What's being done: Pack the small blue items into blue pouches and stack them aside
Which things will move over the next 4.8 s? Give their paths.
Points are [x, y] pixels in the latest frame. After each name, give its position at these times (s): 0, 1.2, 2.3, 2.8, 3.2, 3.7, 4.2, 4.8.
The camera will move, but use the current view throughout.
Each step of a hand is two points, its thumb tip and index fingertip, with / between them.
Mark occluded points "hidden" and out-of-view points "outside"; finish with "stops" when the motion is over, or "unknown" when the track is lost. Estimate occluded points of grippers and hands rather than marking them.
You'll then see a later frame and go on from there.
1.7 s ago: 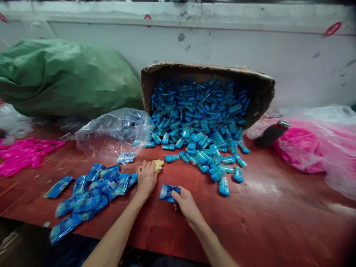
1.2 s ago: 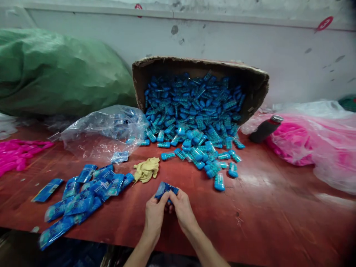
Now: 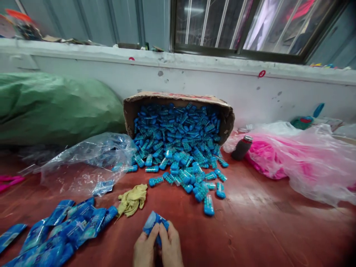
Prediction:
blue printed pouch: [156, 225] [155, 236] [149, 235] [153, 235] [155, 238] [156, 241] [160, 244] [160, 242]
small blue item with clear cap: [209, 205] [187, 225] [167, 240] [168, 243] [163, 247] [161, 253] [163, 253] [165, 251]
left hand: [160, 224]/[160, 228] [152, 232]/[154, 241] [150, 230]/[151, 241] [153, 232]/[154, 237] [156, 233]/[157, 240] [155, 239]/[163, 229] [158, 238]/[164, 232] [162, 241]/[167, 231]
right hand: [158, 225]/[160, 230] [190, 224]/[190, 220] [172, 248]/[165, 240] [171, 238]/[171, 233] [168, 247]/[163, 233] [165, 263]/[164, 226] [166, 261]/[165, 223] [171, 255]/[168, 224]

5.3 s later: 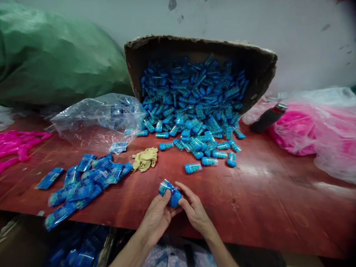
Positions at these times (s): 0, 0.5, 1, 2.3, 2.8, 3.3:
blue printed pouch: [169, 192] [159, 194] [109, 169] hidden hidden hidden
crumpled yellow rubber glove: [145, 159] [145, 159] [145, 159] [145, 159] [145, 159] [135, 161]
left hand: [169, 191]/[175, 191] [161, 190]/[166, 190] [82, 170]/[82, 166] [53, 184]/[48, 176] unknown
right hand: [179, 200]/[175, 184] [165, 202]/[161, 189] [111, 179]/[112, 166] [84, 174]/[87, 162] unknown

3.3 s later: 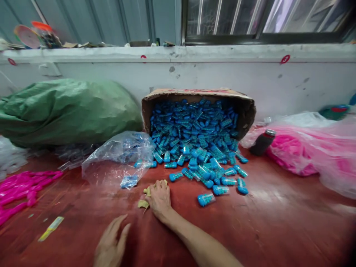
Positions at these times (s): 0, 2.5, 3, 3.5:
crumpled yellow rubber glove: [149, 194] [162, 184] stops

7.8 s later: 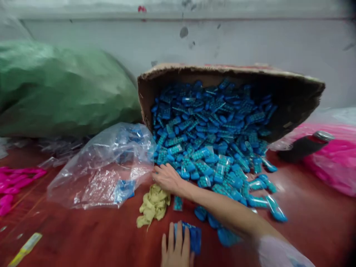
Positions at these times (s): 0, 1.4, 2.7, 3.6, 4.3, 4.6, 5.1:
crumpled yellow rubber glove: [154, 205] [151, 204] [148, 210] stops
stack of empty blue pouches: [189, 237] [197, 263] stops
small blue item with clear cap: [178, 202] [209, 221] [216, 239] stops
bunch of small blue items: [222, 208] [261, 258] stops
left hand: [184, 245]/[187, 229] [162, 214]/[162, 205] outside/[163, 247] outside outside outside outside
right hand: [156, 179]/[155, 179] [219, 248]/[203, 236] [198, 256]/[190, 239] outside/[189, 263] outside outside outside

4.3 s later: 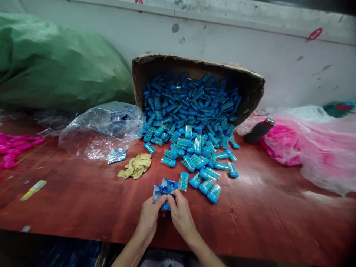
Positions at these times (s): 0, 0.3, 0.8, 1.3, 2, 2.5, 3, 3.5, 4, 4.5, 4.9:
blue printed pouch: [161, 194] [161, 194] [161, 196] [163, 197] [160, 196] [160, 194] [157, 195] [159, 198] [155, 199] [160, 196] [164, 199]
small blue item with clear cap: [184, 181] [184, 181] [184, 181] [184, 181] [183, 184] [179, 188] [176, 198] [173, 201] [165, 205] [168, 206] [172, 211]
left hand: [167, 195]/[166, 201] [167, 194]/[166, 202] [163, 197]/[161, 205] [165, 200]/[166, 206] [158, 199]/[158, 206] [158, 195]/[158, 201] [157, 196]/[158, 201] [159, 197]/[160, 199] [158, 196]/[160, 196] [164, 200]/[168, 195] [168, 206]/[173, 202]
right hand: [170, 195]/[169, 202] [171, 194]/[171, 204] [178, 187]/[175, 193] [170, 201]/[168, 185] [185, 183]/[183, 183] [178, 188]/[178, 185] [175, 200]/[172, 193] [171, 200]/[169, 195] [168, 210]/[165, 195] [169, 215]/[171, 192] [169, 221]/[166, 192]

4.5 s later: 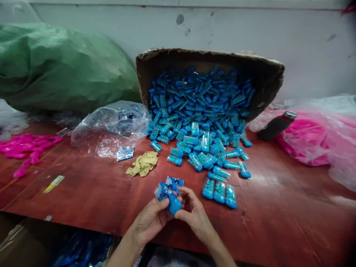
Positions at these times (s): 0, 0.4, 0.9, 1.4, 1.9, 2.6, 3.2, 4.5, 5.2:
stack of empty blue pouches: [175, 184] [175, 184] [175, 184] [169, 189] [167, 190] [167, 191] [170, 192] [174, 187] [165, 179]
blue printed pouch: [165, 195] [169, 198] [165, 199] [106, 200] [98, 192] stops
left hand: [170, 200]/[174, 194] [174, 206]/[179, 202] [170, 203]/[175, 200] [109, 206]/[120, 201] [132, 186]/[134, 183] [154, 177]/[152, 167] [165, 186]/[166, 190] unknown
right hand: [175, 215]/[177, 192] [175, 221]/[172, 191] [174, 218]/[171, 192] [172, 196]/[170, 186] [172, 191]/[172, 186] [165, 176]/[164, 167] [177, 188]/[173, 184] [182, 186]/[181, 178] [169, 174]/[170, 173]

